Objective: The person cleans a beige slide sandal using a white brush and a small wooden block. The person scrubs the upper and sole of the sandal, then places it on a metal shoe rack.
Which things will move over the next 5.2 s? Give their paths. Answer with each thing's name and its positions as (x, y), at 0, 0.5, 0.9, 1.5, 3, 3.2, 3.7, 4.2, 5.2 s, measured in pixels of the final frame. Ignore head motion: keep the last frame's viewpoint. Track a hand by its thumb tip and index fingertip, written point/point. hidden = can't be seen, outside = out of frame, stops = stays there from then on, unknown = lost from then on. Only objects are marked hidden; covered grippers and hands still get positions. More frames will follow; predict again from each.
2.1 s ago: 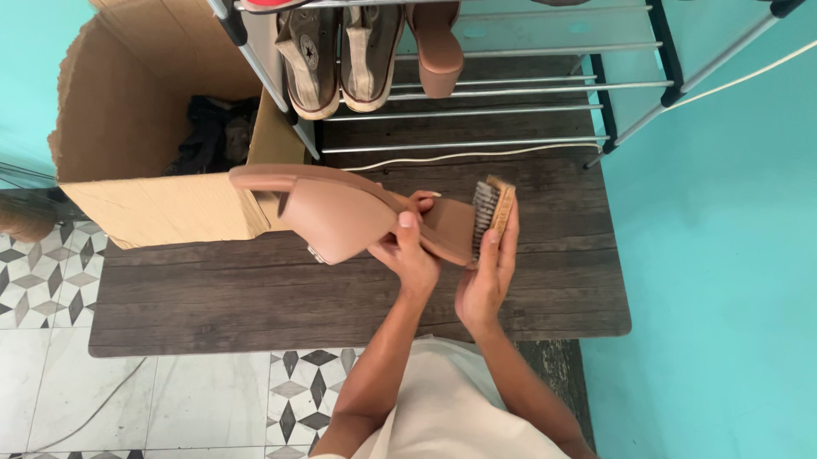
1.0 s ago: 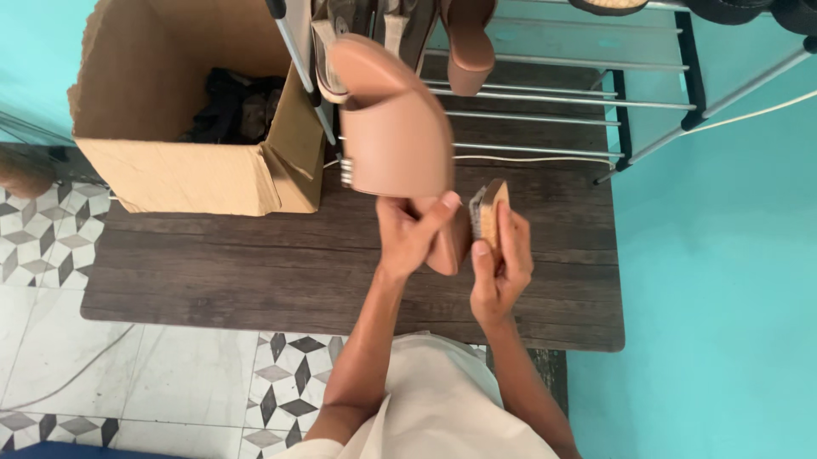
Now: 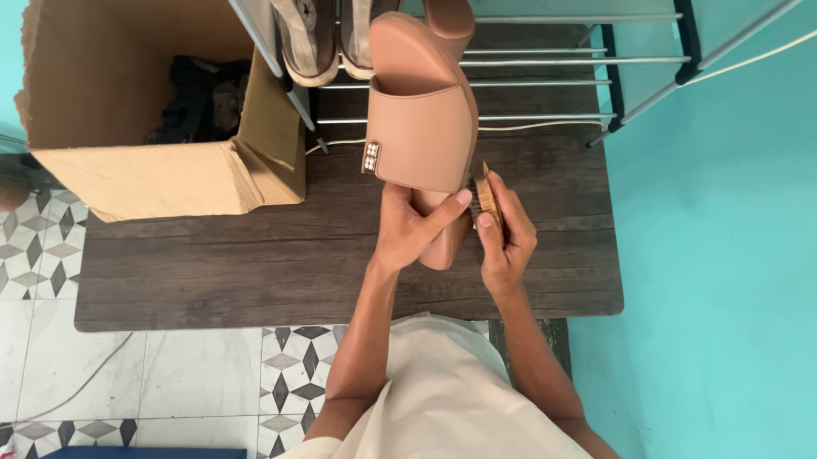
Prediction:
beige heeled slide sandal: (421, 140) (427, 136) (350, 138) (351, 137) (315, 166) (363, 165) (340, 151) (400, 153) (347, 137)
wooden scrub brush: (486, 199) (479, 202) (456, 224) (462, 216) (429, 220) (446, 207) (451, 210) (464, 219) (444, 235)
left hand: (458, 195)/(448, 174) (457, 189)/(441, 163) (407, 166)/(391, 152) (406, 164)/(391, 152) (376, 191)/(372, 177) (407, 199)/(385, 177) (394, 184)/(383, 171) (431, 208)/(422, 196) (397, 199)/(398, 166)
right hand: (484, 213)/(495, 176) (480, 217)/(491, 178) (452, 239)/(464, 200) (456, 233)/(467, 201) (430, 247)/(434, 210) (442, 240)/(452, 201) (452, 245)/(464, 205) (462, 248)/(475, 207) (439, 265)/(447, 231)

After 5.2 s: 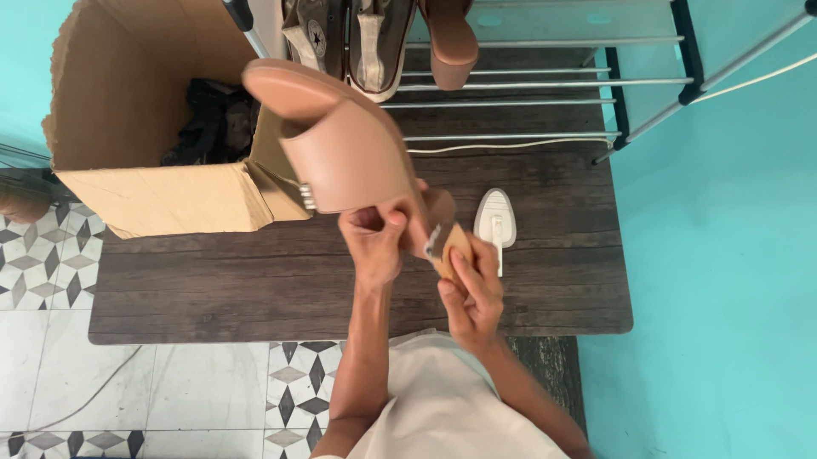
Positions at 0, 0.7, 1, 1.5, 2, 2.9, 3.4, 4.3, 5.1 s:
beige heeled slide sandal: (354, 158) (388, 190) (338, 195) (362, 176) (368, 150) (378, 153) (404, 163) (387, 130) (415, 129)
wooden scrub brush: (448, 252) (458, 244) (445, 253) (459, 246) (471, 235) (481, 211) (488, 211) (488, 226) (499, 212)
left hand: (402, 219)/(403, 185) (419, 225)/(415, 215) (386, 208)/(380, 188) (404, 205)/(392, 192) (410, 184)/(407, 167) (436, 206)/(424, 181) (453, 219)/(433, 185) (446, 202)/(419, 154) (459, 214)/(431, 157)
right hand: (443, 283)/(452, 250) (452, 272)/(463, 237) (437, 280)/(450, 243) (451, 275)/(467, 237) (459, 266)/(479, 227) (469, 245)/(487, 208) (484, 239)/(502, 200) (479, 253)/(500, 216) (484, 242)/(509, 204)

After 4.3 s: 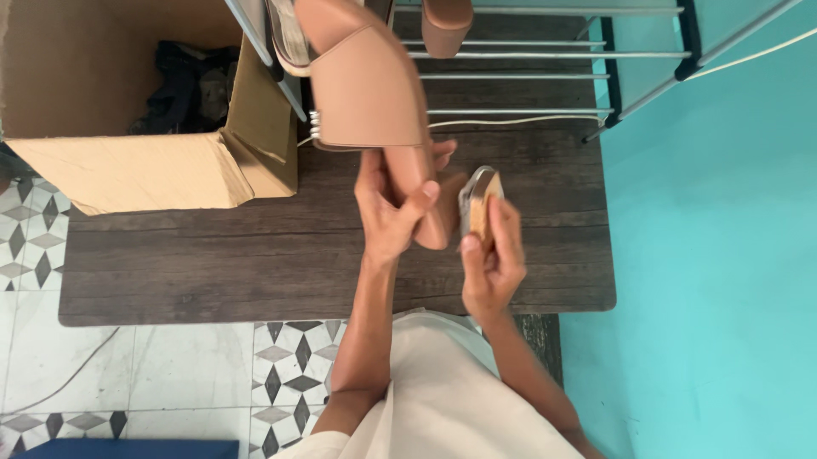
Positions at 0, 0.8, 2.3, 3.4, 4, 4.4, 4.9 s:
beige heeled slide sandal: (373, 102) (403, 100) (332, 142) (384, 146) (448, 168) (432, 174) (433, 180)
wooden scrub brush: (480, 207) (492, 192) (495, 197) (461, 220) (522, 185) (517, 165) (511, 164)
left hand: (436, 181)/(408, 129) (450, 194)/(420, 132) (420, 187)/(368, 143) (409, 189)/(408, 185) (462, 223)/(448, 200) (458, 250)/(427, 198) (447, 245)/(416, 200)
right hand: (470, 235)/(493, 196) (476, 223)/(503, 184) (484, 231)/(508, 186) (453, 250)/(475, 204) (504, 218)/(555, 173) (506, 193)/(544, 144) (504, 192)/(540, 144)

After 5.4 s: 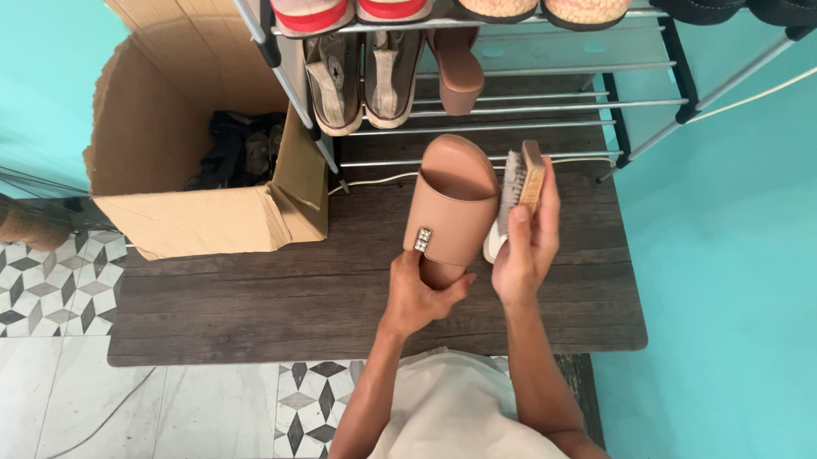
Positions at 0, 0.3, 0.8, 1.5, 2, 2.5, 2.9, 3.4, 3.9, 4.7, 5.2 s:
beige heeled slide sandal: (452, 217) (447, 215) (457, 214) (452, 229) (453, 229) (442, 219) (460, 236) (452, 234) (447, 231) (434, 230) (431, 230)
wooden scrub brush: (522, 184) (522, 183) (532, 186) (534, 195) (525, 204) (510, 206) (533, 186) (526, 188) (520, 192) (511, 197) (507, 202)
left hand: (470, 277)/(443, 242) (469, 273)/(444, 245) (471, 273)/(445, 241) (465, 281)/(447, 253) (467, 280)/(448, 253) (464, 276)/(450, 263) (472, 290)/(457, 262) (472, 287)/(458, 264) (470, 285)/(458, 271) (467, 282)/(456, 271) (464, 281)/(453, 276)
right hand: (520, 209)/(547, 163) (518, 208)/(548, 160) (527, 212)/(560, 165) (519, 223)/(557, 178) (517, 229)/(550, 187) (508, 232)/(534, 189) (533, 214)/(557, 169) (524, 222)/(549, 176) (519, 225)/(544, 181) (502, 230)/(537, 186) (497, 234)/(534, 190)

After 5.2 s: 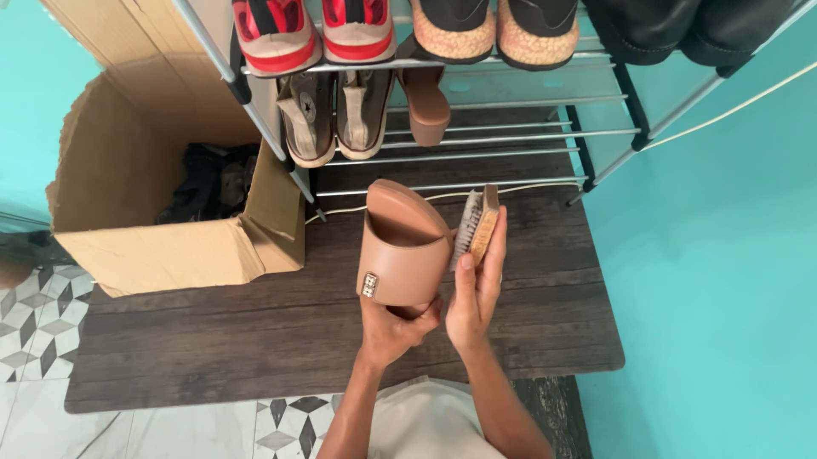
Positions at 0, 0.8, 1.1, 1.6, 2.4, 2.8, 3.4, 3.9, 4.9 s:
beige heeled slide sandal: (405, 255) (404, 245) (445, 267) (435, 270) (457, 274) (448, 261) (436, 257) (444, 258) (446, 255)
wooden scrub brush: (476, 226) (469, 229) (509, 220) (503, 222) (516, 216) (500, 216) (482, 214) (495, 217) (500, 206)
left hand: (439, 304)/(428, 299) (433, 296)/(424, 286) (452, 312)/(437, 301) (449, 313)/(437, 299) (456, 316)/(439, 286) (451, 310)/(434, 292) (439, 303)/(418, 261) (436, 303)/(419, 247) (455, 304)/(420, 251)
right hand: (467, 258)/(501, 214) (473, 259)/(494, 215) (509, 248)/(526, 206) (504, 255)/(525, 212) (522, 244)/(536, 201) (508, 241)/(519, 204) (482, 236)/(490, 203) (493, 242)/(505, 205) (504, 228)/(519, 189)

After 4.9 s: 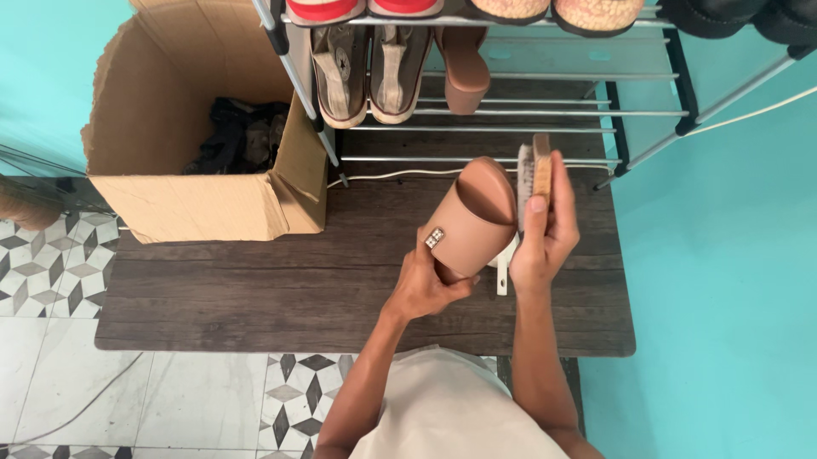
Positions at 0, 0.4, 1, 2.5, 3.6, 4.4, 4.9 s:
beige heeled slide sandal: (470, 226) (456, 202) (461, 213) (469, 216) (402, 169) (346, 179) (335, 200)
wooden scrub brush: (535, 176) (525, 181) (530, 185) (538, 187) (473, 210) (463, 240) (463, 229)
left hand: (475, 276)/(443, 220) (465, 260)/(439, 212) (467, 268)/(444, 228) (475, 273)/(464, 234) (429, 211)/(424, 203) (384, 208)/(380, 183) (397, 201)/(391, 191)
right hand: (538, 199)/(557, 159) (526, 203)/(549, 162) (532, 208)/(553, 167) (532, 215)/(560, 176) (463, 244)/(487, 205) (457, 261)/(480, 225) (455, 256)/(477, 222)

